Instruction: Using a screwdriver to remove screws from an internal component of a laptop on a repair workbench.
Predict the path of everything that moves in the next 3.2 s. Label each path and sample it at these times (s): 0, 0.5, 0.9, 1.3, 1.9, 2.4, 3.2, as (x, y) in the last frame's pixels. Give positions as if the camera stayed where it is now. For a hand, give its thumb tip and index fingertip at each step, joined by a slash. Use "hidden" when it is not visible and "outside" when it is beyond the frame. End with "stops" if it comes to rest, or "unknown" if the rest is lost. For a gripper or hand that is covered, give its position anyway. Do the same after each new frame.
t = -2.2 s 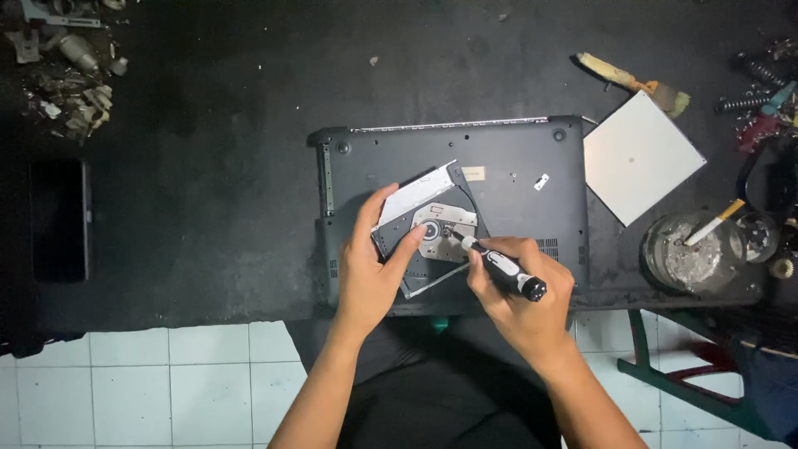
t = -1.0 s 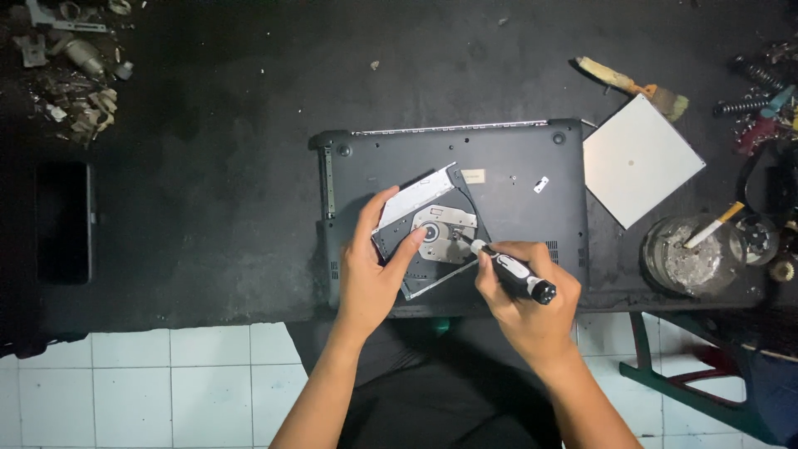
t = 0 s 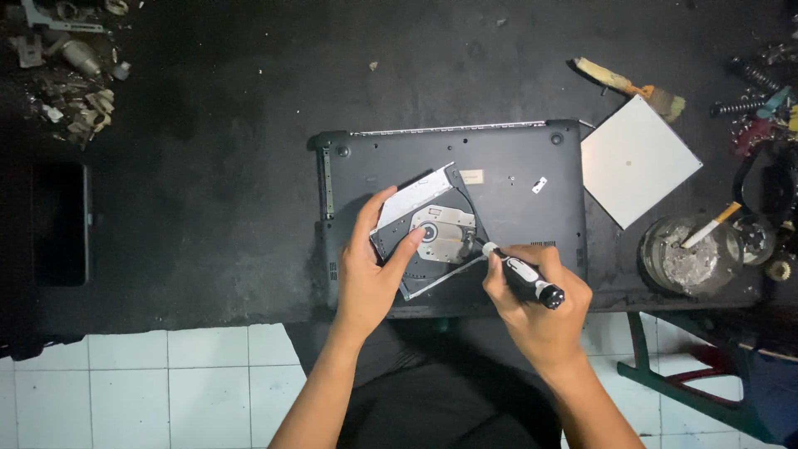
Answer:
black and white screwdriver: (522, 272) (493, 269) (527, 270) (524, 272) stops
metal screwdriver bit: (475, 238) (447, 235) (468, 237) (468, 240) (464, 235) (461, 232) (469, 234)
right hand: (497, 254)/(508, 257) (464, 250)/(478, 251) (496, 253)/(505, 255) (497, 252)/(508, 254) (490, 250)/(503, 250) stops

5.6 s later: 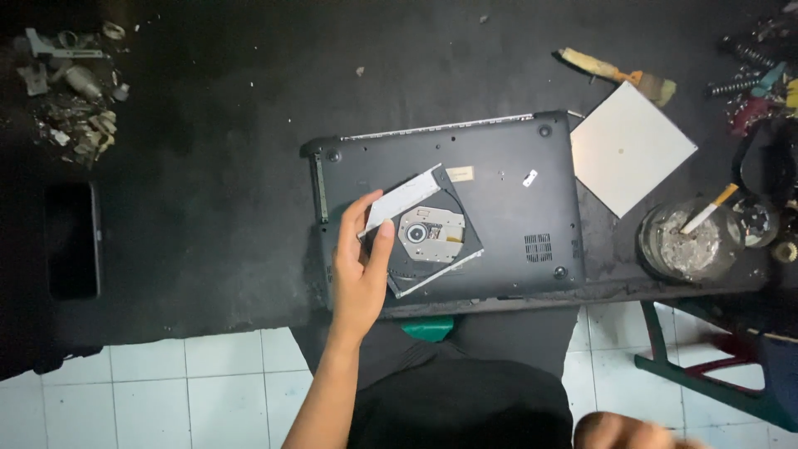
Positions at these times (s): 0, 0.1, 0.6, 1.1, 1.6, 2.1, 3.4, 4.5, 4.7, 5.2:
black and white screwdriver: hidden hidden (593, 242) (574, 260) (572, 260) (577, 252) (401, 307) (350, 339) (347, 333) (401, 333)
metal screwdriver bit: (575, 114) (575, 114) (575, 114) (575, 114) (575, 114) (575, 114) (575, 114) (572, 97) (572, 94) (579, 162)
left hand: (389, 226)/(381, 194) (385, 227)/(380, 194) (387, 226)/(380, 187) (388, 227)/(375, 188) (408, 237)/(376, 185) (404, 237)/(363, 186) (382, 296)/(389, 297) (341, 342)/(349, 338) (342, 322)/(359, 333) (400, 334)/(398, 327)

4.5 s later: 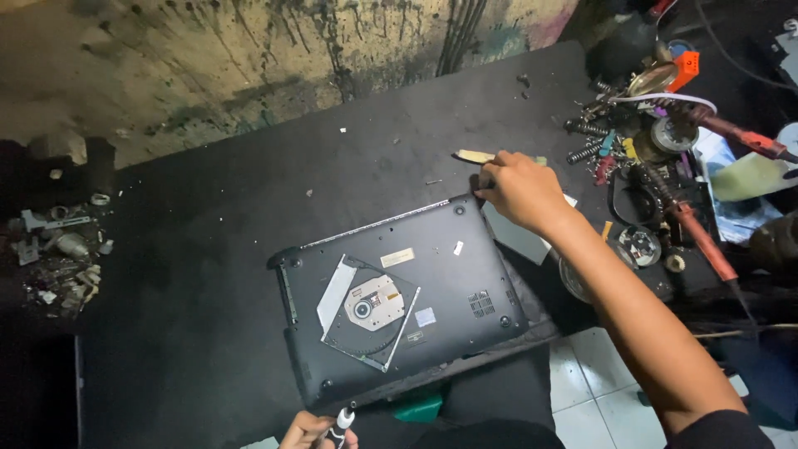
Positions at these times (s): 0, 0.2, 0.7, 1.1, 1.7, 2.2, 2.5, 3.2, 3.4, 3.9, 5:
black and white screwdriver: (337, 432) (337, 430) (379, 409) (408, 363) (399, 369) (404, 400) (402, 407) (393, 404) (393, 401) (391, 402) (366, 363)
yellow-handled paintbrush: (489, 157) (489, 157) (489, 157) (489, 157) (489, 157) (489, 157) (489, 157) (501, 156) (509, 143) stops
metal screwdriver bit: (476, 180) (476, 178) (479, 230) (472, 306) (459, 331) (447, 178) (440, 179) stops
left hand: (327, 436)/(336, 432) (329, 419)/(349, 427) (377, 409)/(376, 404) (408, 365)/(403, 356) (394, 370)/(393, 367) (399, 395)/(398, 399) (398, 400)/(396, 404) (390, 396)/(388, 401) (390, 396)/(386, 404) (387, 395)/(389, 404) (358, 364)/(361, 369)
right hand: (480, 194)/(489, 185) (477, 178)/(487, 178) (482, 238)/(466, 221) (475, 301)/(467, 303) (476, 341)/(485, 292) (457, 174)/(461, 158) (539, 165)/(500, 157) (503, 157)/(508, 148) (510, 145)/(515, 139) (495, 152)/(511, 152) (467, 162)/(469, 161)

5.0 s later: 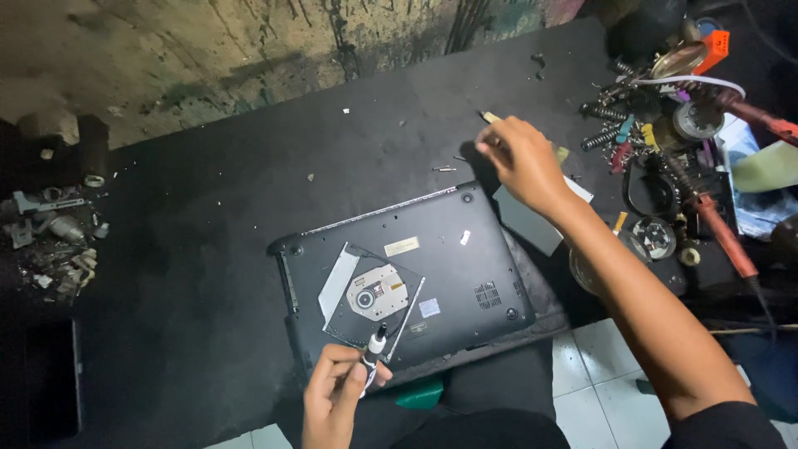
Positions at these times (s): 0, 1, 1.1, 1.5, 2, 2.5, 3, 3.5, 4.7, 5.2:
black and white screwdriver: (370, 360) (389, 388) (389, 387) (393, 386) (391, 379) (390, 383) (390, 385) (392, 383) (445, 271) (409, 264)
metal screwdriver bit: (448, 167) (443, 172) (443, 170) (438, 185) (433, 345) (434, 351) (440, 348) (437, 352) (391, 270) (366, 254)
left hand: (362, 363)/(365, 366) (384, 381)/(401, 372) (384, 382)/(401, 373) (385, 383)/(399, 371) (397, 385)/(401, 368) (400, 388)/(401, 372) (399, 392)/(401, 376) (398, 389)/(403, 374) (394, 330)/(351, 293) (403, 369)/(382, 312)
right hand: (478, 151)/(480, 150) (448, 173)/(457, 166) (448, 173)/(457, 165) (446, 192)/(450, 184) (448, 348)/(446, 330) (452, 355)/(446, 337) (457, 353)/(455, 334) (456, 352)/(451, 338) (420, 272)/(420, 263) (388, 270)/(388, 255)

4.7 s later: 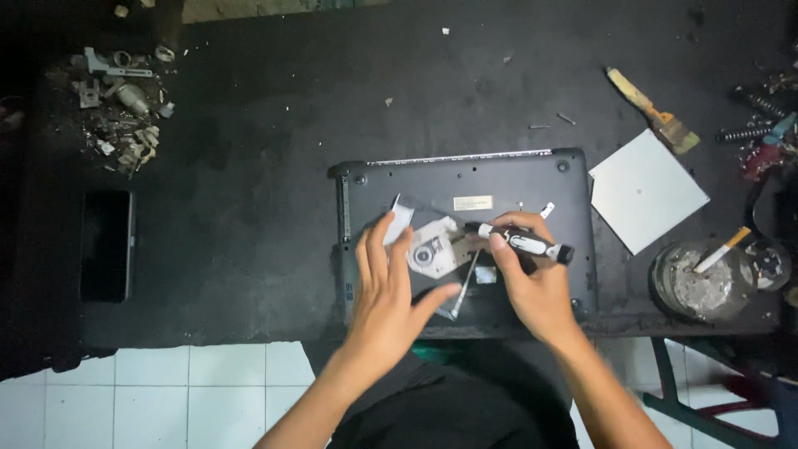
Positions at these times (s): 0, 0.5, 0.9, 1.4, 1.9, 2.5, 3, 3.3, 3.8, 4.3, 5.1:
laptop optical disc drive: (434, 254) (442, 264) (461, 259) stops
black and white screwdriver: (524, 242) (488, 225) (510, 214) (526, 230) (522, 232) (529, 235) (517, 247) (514, 249) (514, 252) (531, 251) (520, 250)
metal screwdriver bit: (461, 226) (442, 202) (453, 221) (465, 242) (462, 243) (462, 243) (457, 248) stops
left hand: (452, 289)/(415, 239) (452, 331)/(444, 268) (473, 328)/(469, 270) (451, 258)/(442, 213) (452, 258)/(447, 222) (453, 262)/(449, 250) (452, 261)/(446, 250) (452, 261)/(446, 249) (452, 263)/(446, 250) (456, 268)/(444, 252) (457, 268)/(443, 253)
right hand: (496, 237)/(497, 226) (464, 225)/(465, 209) (483, 215)/(477, 209) (495, 232)/(495, 230) (492, 231)/(493, 227) (497, 234)/(497, 231) (486, 245)/(492, 238) (482, 247)/(490, 239) (479, 246)/(488, 239) (497, 242)/(504, 240) (488, 244)/(493, 239)

